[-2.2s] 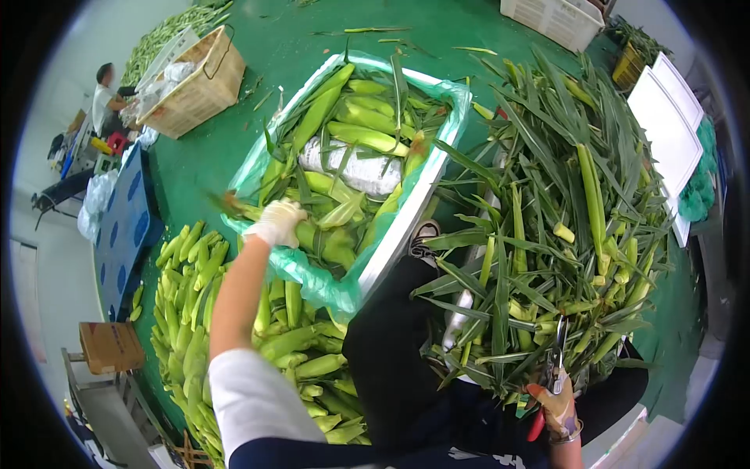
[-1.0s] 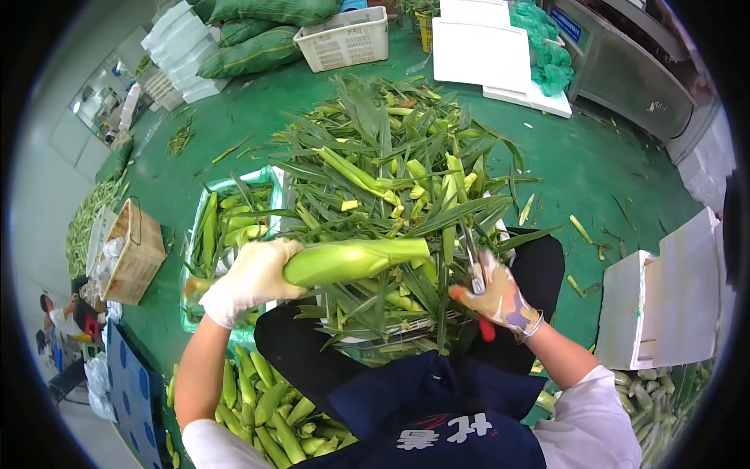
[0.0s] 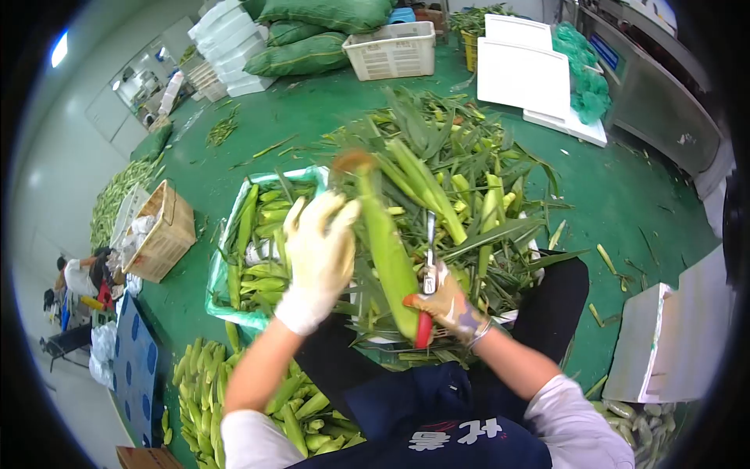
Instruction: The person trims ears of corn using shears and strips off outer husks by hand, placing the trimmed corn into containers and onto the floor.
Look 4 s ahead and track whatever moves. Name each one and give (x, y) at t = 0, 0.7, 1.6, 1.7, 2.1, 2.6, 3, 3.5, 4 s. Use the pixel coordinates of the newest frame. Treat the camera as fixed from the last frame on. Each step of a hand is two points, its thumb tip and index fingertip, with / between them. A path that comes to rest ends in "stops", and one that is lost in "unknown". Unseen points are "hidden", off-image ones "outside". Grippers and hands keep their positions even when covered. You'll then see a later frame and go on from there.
red-handled shears: (429, 279) (470, 308) (412, 285) (424, 273) (505, 189) (462, 213) (446, 246) (401, 314) (449, 282)
ear of corn: (389, 258) (393, 332) (324, 352) (277, 357) hidden hidden hidden hidden hidden
ear of corn: (234, 285) (234, 285) (234, 285) (234, 285) (234, 285) (233, 270) (230, 252) (345, 225) (386, 242)
left hand: (353, 237)/(360, 211) (414, 317)/(423, 321) (280, 314)/(304, 312) (224, 341)/(248, 332) (193, 421)/(181, 422) (237, 280)/(229, 277) (235, 266)/(239, 258) (302, 200)/(313, 201) (330, 237)/(346, 232)
right hand: (403, 301)/(419, 269) (466, 334)/(461, 319) (384, 310)/(392, 290) (403, 301)/(416, 274) (479, 199)/(495, 171) (446, 232)/(457, 215) (429, 264)/(432, 235) (377, 328)/(411, 294) (433, 293)/(445, 276)

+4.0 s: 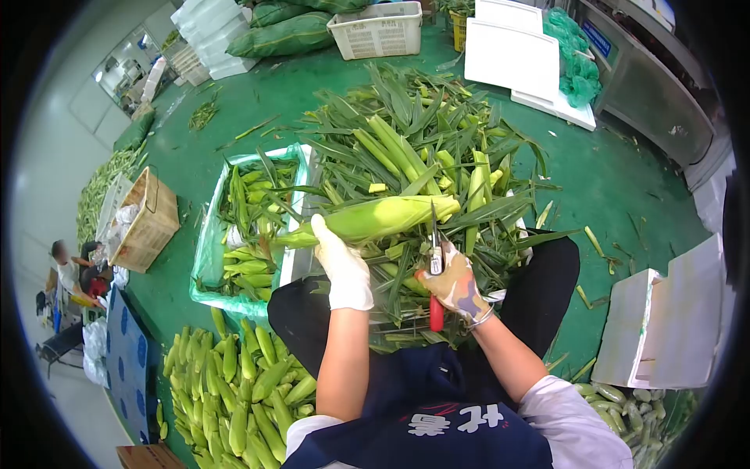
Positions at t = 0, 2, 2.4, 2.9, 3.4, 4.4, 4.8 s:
red-handled shears: (436, 260) hidden (445, 193) (411, 187) (336, 206) (418, 241) (397, 262)
ear of corn: (239, 202) (239, 202) (239, 202) (222, 203) (223, 250) (349, 238) (369, 237)

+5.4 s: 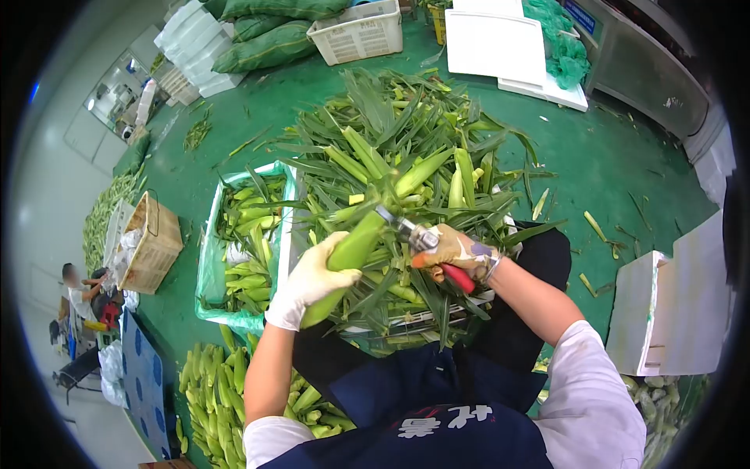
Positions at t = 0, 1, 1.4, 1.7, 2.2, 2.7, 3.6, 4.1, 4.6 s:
red-handled shears: (422, 239) (418, 297) (375, 263) (385, 254) (331, 286) (374, 274) (425, 250) (401, 255) (451, 269)
ear of corn: (254, 224) (254, 224) (254, 224) (259, 225) (247, 244) (314, 254) (325, 245) (335, 259) (328, 294)
left hand: (356, 274)/(349, 236) (230, 442)/(222, 445) (248, 228)/(245, 225) (252, 236)/(243, 223) (239, 266)/(222, 249) (277, 276)/(270, 260) (303, 211)/(321, 209) (335, 282)/(320, 252) (327, 302)/(353, 287)
right hand: (417, 264)/(419, 257) (406, 320)/(412, 309) (363, 291)/(372, 275) (365, 272)/(383, 263) (318, 312)/(331, 285) (362, 297)/(375, 285) (403, 260)/(419, 235) (394, 285)/(389, 242) (444, 307)/(440, 293)

